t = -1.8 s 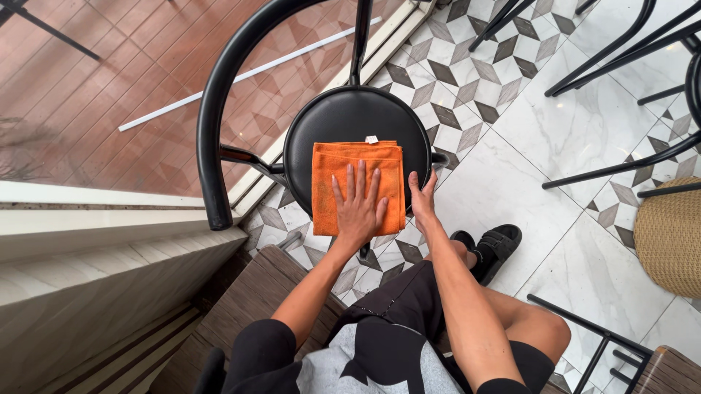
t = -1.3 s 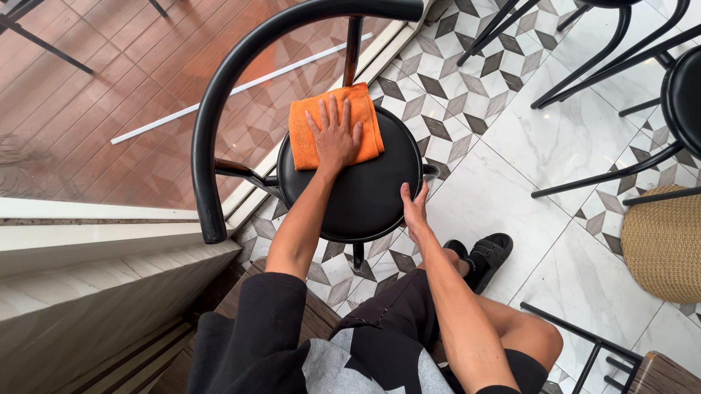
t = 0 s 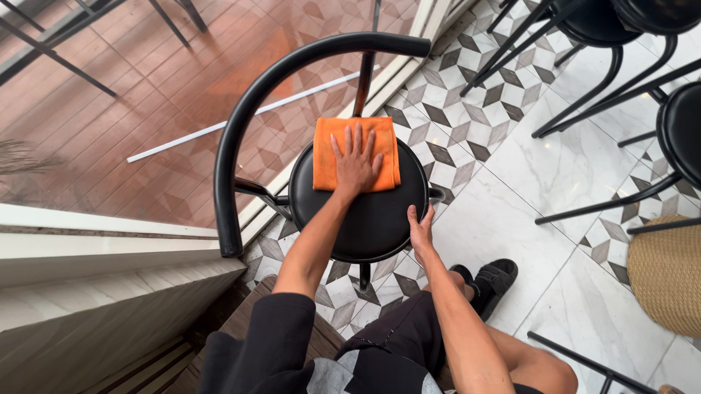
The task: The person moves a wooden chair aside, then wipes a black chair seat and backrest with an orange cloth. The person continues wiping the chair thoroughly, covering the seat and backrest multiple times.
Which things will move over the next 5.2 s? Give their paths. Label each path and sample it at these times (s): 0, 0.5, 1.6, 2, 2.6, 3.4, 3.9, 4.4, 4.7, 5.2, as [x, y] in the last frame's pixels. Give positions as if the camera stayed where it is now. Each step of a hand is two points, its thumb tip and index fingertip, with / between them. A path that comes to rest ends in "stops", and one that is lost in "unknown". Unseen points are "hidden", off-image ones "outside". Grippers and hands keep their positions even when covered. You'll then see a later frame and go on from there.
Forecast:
orange cloth: [355, 154] [357, 221] [330, 182] [336, 244] [311, 215] [329, 203] [348, 151] [350, 144] [327, 159] [319, 203]
left hand: [381, 154]/[371, 128] [386, 230]/[377, 201] [353, 182]/[336, 158] [363, 251]/[343, 229] [335, 221]/[321, 195] [354, 215]/[348, 185] [373, 154]/[363, 126] [374, 142]/[362, 118] [346, 153]/[327, 131] [332, 208]/[312, 188]
right hand: [412, 206]/[424, 201] [409, 205]/[422, 200] [408, 205]/[424, 200] [409, 209]/[425, 206] [404, 236]/[402, 228] [411, 234]/[417, 235] [407, 227]/[418, 235] stops

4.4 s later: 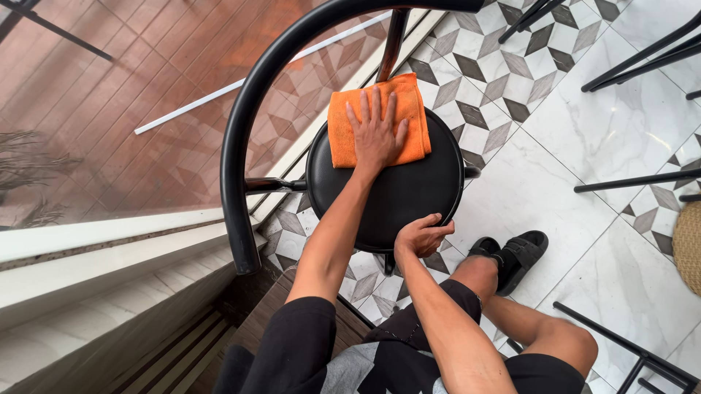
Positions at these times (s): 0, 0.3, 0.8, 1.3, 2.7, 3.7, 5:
orange cloth: [378, 123] [352, 141] [345, 193] [375, 161] [374, 159] [361, 215] [336, 200]
left hand: [406, 120]/[392, 91] [374, 134]/[351, 109] [359, 198]/[337, 176] [405, 162]/[392, 135] [402, 161]/[389, 134] [389, 225]/[373, 199] [347, 203]/[339, 186]
right hand: [439, 214]/[451, 221] [438, 216]/[450, 223] [443, 214]/[453, 221] [441, 212]/[453, 217] [444, 215]/[456, 220] [444, 213]/[453, 219] [430, 201]/[452, 210]

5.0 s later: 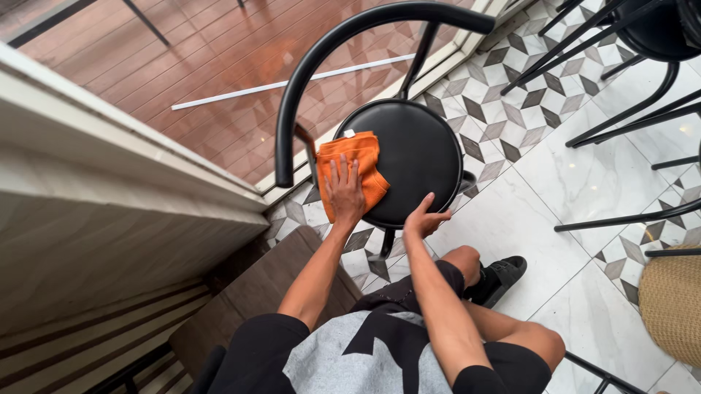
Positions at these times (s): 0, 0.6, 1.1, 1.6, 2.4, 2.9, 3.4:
orange cloth: [350, 173] [271, 163] [306, 164] [314, 156] [321, 147] [315, 142] [315, 141]
left hand: [359, 177]/[356, 161] [255, 173]/[267, 158] [313, 167]/[309, 159] [323, 154]/[323, 149] [329, 136]/[327, 132] [326, 137]/[316, 136] [327, 131]/[321, 129]
right hand: [431, 194]/[449, 209] [432, 194]/[461, 211] [433, 194]/[461, 210] [433, 195]/[458, 209] [432, 194]/[459, 208] [433, 187]/[460, 210] [408, 190]/[459, 209]

